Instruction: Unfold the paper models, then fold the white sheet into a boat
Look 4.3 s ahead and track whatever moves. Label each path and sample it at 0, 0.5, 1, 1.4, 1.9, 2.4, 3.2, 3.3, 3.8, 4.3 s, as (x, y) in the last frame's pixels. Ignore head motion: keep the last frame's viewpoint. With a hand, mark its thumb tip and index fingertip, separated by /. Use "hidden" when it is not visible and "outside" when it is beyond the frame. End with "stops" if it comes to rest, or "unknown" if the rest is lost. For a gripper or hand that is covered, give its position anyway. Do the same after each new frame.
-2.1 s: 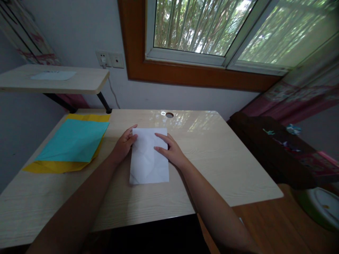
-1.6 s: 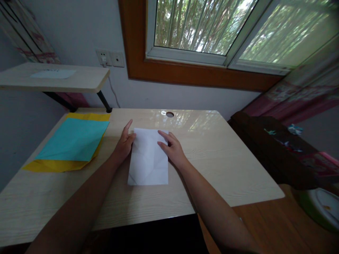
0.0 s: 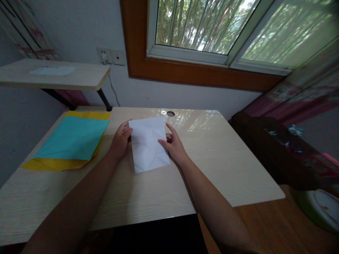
creased white paper sheet: (150, 144) (153, 140) (150, 137) (151, 136) (154, 136) (152, 139) (151, 138) (151, 138) (153, 136) (153, 146)
left hand: (133, 129)/(132, 120) (146, 140)/(145, 137) (143, 135)/(142, 131) (142, 134)/(141, 131) (142, 134)/(140, 131) (143, 136)/(143, 132) (142, 136)/(143, 132) (142, 136)/(142, 132) (142, 136)/(142, 131) (140, 140)/(141, 141)
right hand: (159, 140)/(167, 124) (162, 137)/(170, 122) (165, 135)/(172, 122) (166, 134)/(169, 125) (169, 134)/(170, 129) (167, 134)/(169, 133) (165, 135)/(165, 136) (165, 135)/(165, 136) (166, 134)/(166, 132) (167, 139)/(166, 139)

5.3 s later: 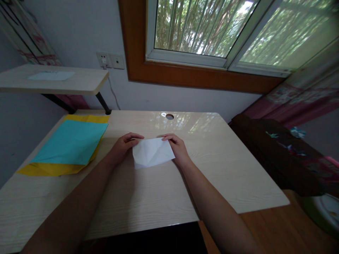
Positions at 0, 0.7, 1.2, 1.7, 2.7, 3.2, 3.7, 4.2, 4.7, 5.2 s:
creased white paper sheet: (153, 152) (154, 150) (144, 149) (145, 147) (140, 137) (149, 157) (146, 159) (146, 158) (147, 157) (151, 149)
left hand: (140, 141)/(142, 138) (143, 144)/(144, 138) (137, 136)/(135, 130) (132, 133)/(129, 131) (137, 134)/(136, 133) (144, 146)/(145, 149) (140, 137)/(143, 148) (139, 136)/(139, 144) (138, 135)/(144, 141) (144, 143)/(142, 150)
right hand: (166, 140)/(163, 141) (169, 135)/(167, 132) (159, 145)/(159, 146) (160, 144)/(162, 146) (152, 156)/(146, 156) (158, 143)/(158, 136) (156, 144)/(157, 148) (157, 143)/(158, 147) (158, 143)/(158, 147) (164, 137)/(166, 144)

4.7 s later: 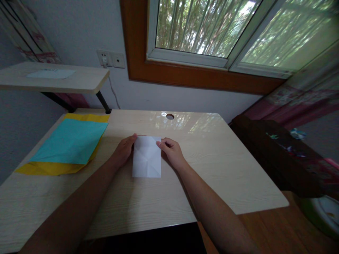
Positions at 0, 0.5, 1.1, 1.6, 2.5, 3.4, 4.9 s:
creased white paper sheet: (147, 157) (151, 148) (151, 136) (147, 132) (149, 145) (148, 143) (146, 139)
left hand: (138, 135)/(144, 141) (144, 143)/(142, 150) (142, 140)/(143, 137) (138, 135)/(138, 138) (141, 140)/(142, 144) (137, 135)/(138, 146) (135, 133)/(137, 140)
right hand: (158, 143)/(158, 147) (164, 137)/(167, 144) (166, 135)/(168, 138) (158, 141)/(161, 142) (159, 143)/(161, 140) (162, 139)/(166, 145) (159, 141)/(161, 145)

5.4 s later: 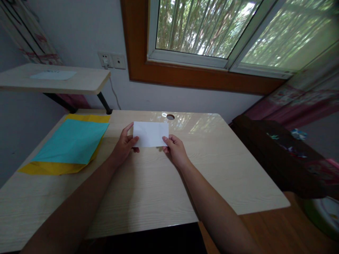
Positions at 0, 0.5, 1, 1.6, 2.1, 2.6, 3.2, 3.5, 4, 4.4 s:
creased white paper sheet: (151, 134) (153, 137) (148, 147) (147, 147) (153, 152) (154, 152) (155, 151) (155, 152) (155, 153) (153, 149)
left hand: (139, 136)/(134, 125) (141, 141)/(141, 137) (136, 136)/(135, 141) (135, 135)/(134, 130) (145, 145)/(143, 140) (144, 142)/(145, 138) (141, 140)/(144, 134) (141, 140)/(144, 134) (147, 147)/(148, 138) (144, 143)/(145, 141)
right hand: (164, 137)/(164, 141) (167, 136)/(166, 132) (163, 139)/(163, 140) (159, 143)/(159, 139) (164, 138)/(165, 137) (170, 136)/(169, 133) (172, 135)/(171, 134) (171, 136)/(170, 134) (170, 136)/(169, 135) (159, 142)/(165, 131)

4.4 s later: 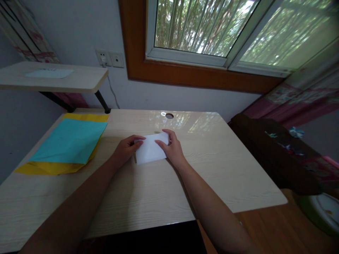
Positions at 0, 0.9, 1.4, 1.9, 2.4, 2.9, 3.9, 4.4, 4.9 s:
creased white paper sheet: (151, 148) (152, 147) (153, 147) (150, 139) (151, 141) (152, 137) (146, 137) (135, 132) (136, 132)
left hand: (143, 142)/(144, 140) (146, 147)/(149, 143) (146, 147)/(149, 143) (141, 140)/(140, 128) (145, 146)/(138, 126) (132, 135)/(135, 126) (137, 138)/(133, 136) unknown
right hand: (158, 140)/(164, 130) (170, 135)/(171, 127) (171, 134)/(173, 127) (173, 133)/(169, 130) (166, 136)/(167, 129) (168, 135)/(171, 127) (161, 143)/(166, 126) (156, 146)/(151, 143) (167, 144)/(156, 141)

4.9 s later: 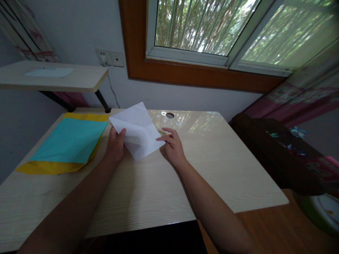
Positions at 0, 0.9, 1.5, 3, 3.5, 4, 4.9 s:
creased white paper sheet: (136, 131) (146, 139) (149, 136) (136, 118) (151, 130) (149, 135) (148, 145)
left hand: (126, 129)/(123, 124) (134, 133)/(131, 127) (134, 132)/(134, 131) (125, 128)/(126, 130) (135, 139)/(141, 135) (142, 147)/(147, 143) (147, 151)/(151, 142)
right hand: (167, 144)/(156, 140) (158, 144)/(162, 129) (163, 137)/(167, 128) (172, 132)/(172, 128) (177, 131)/(174, 128) (183, 131)/(182, 128) (153, 151)/(152, 139)

